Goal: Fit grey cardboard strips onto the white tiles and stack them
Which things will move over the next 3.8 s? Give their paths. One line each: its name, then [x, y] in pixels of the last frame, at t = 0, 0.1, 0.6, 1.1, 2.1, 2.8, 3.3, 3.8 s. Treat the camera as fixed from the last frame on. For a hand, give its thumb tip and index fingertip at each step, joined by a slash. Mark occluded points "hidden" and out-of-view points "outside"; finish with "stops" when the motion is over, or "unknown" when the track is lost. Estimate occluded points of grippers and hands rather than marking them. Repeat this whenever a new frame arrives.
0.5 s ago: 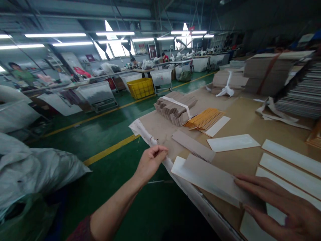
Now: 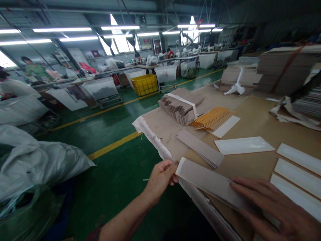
white rectangular tile: [211, 185] [210, 185] [208, 181] [207, 182] [208, 181] [208, 179] [212, 181] [243, 184]
grey cardboard strip: [215, 185] [213, 184] [208, 181] [208, 181] [211, 180] [212, 177] [217, 180] [258, 190]
left hand: [180, 164]/[178, 173] [180, 163]/[179, 173] [180, 162]/[178, 172] [182, 162]/[178, 173] [185, 164]/[179, 173] [185, 164]/[179, 173] [186, 165]/[180, 174] [203, 148]/[193, 153]
right hand: [246, 209]/[233, 189] [243, 206]/[230, 188] [239, 200]/[223, 185] [238, 199]/[224, 185] [242, 203]/[228, 187] [244, 202]/[230, 192] [251, 195]/[238, 192] [276, 205]/[265, 212]

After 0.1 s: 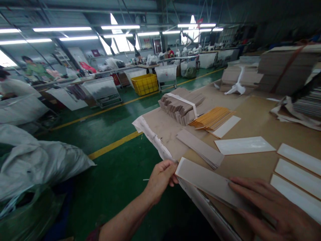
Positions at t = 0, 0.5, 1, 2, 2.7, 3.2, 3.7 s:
white rectangular tile: [211, 185] [208, 182] [208, 182] [209, 181] [209, 179] [213, 181] [244, 185]
grey cardboard strip: [214, 184] [209, 181] [209, 181] [211, 180] [212, 178] [217, 181] [260, 192]
left hand: [180, 163]/[179, 173] [180, 162]/[178, 172] [182, 162]/[178, 173] [185, 164]/[179, 173] [185, 164]/[179, 173] [186, 166]/[180, 174] [203, 148]/[193, 153]
right hand: [243, 207]/[230, 188] [239, 201]/[224, 185] [238, 200]/[224, 185] [242, 204]/[229, 187] [244, 203]/[231, 192] [252, 195]/[238, 192] [277, 206]/[266, 213]

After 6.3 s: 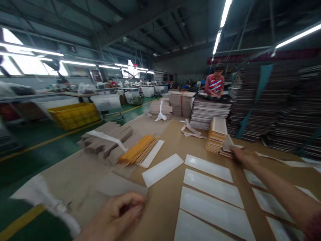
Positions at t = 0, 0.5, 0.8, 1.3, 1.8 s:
white rectangular tile: [229, 145] [221, 156] stops
grey cardboard strip: [229, 143] [221, 154] stops
grey cardboard strip: [122, 187] [122, 187] [122, 197] [122, 196] [157, 144]
left hand: [139, 209]/[140, 214] [114, 198]/[112, 202] [112, 208]/[114, 202] [109, 209]/[112, 203] [126, 190]/[128, 188]
right hand: [229, 146]/[234, 152] [186, 163]/[187, 168] [149, 195]/[150, 195] [138, 205]/[144, 201] [170, 165]/[173, 160]

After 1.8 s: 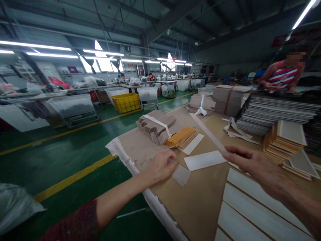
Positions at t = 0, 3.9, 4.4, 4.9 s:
white rectangular tile: [206, 160] [175, 208] stops
grey cardboard strip: [208, 133] hidden hidden [173, 205]
left hand: [175, 163]/[176, 162] [151, 182]/[151, 197] [151, 181]/[151, 198] [154, 186]/[151, 197]

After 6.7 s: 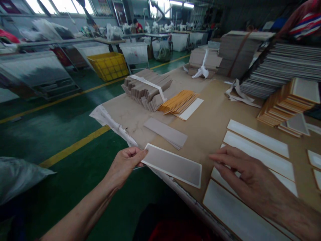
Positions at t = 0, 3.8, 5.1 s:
white rectangular tile: [172, 165] [308, 122] [308, 122]
grey cardboard strip: [172, 165] [307, 121] [307, 121]
grey cardboard strip: [166, 132] [166, 132] [178, 119]
left hand: [150, 150]/[145, 160] [159, 136]/[160, 136] [168, 156]/[164, 155]
right hand: [218, 165]/[206, 164] [249, 137]/[240, 137] [189, 138]/[186, 141]

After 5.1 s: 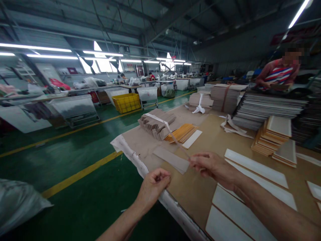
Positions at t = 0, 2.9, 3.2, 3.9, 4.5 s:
grey cardboard strip: [181, 147] outside outside outside outside
left hand: [174, 178]/[171, 178] [213, 229]/[219, 218] [212, 226]/[219, 220] [211, 225]/[220, 218] [211, 226]/[219, 221]

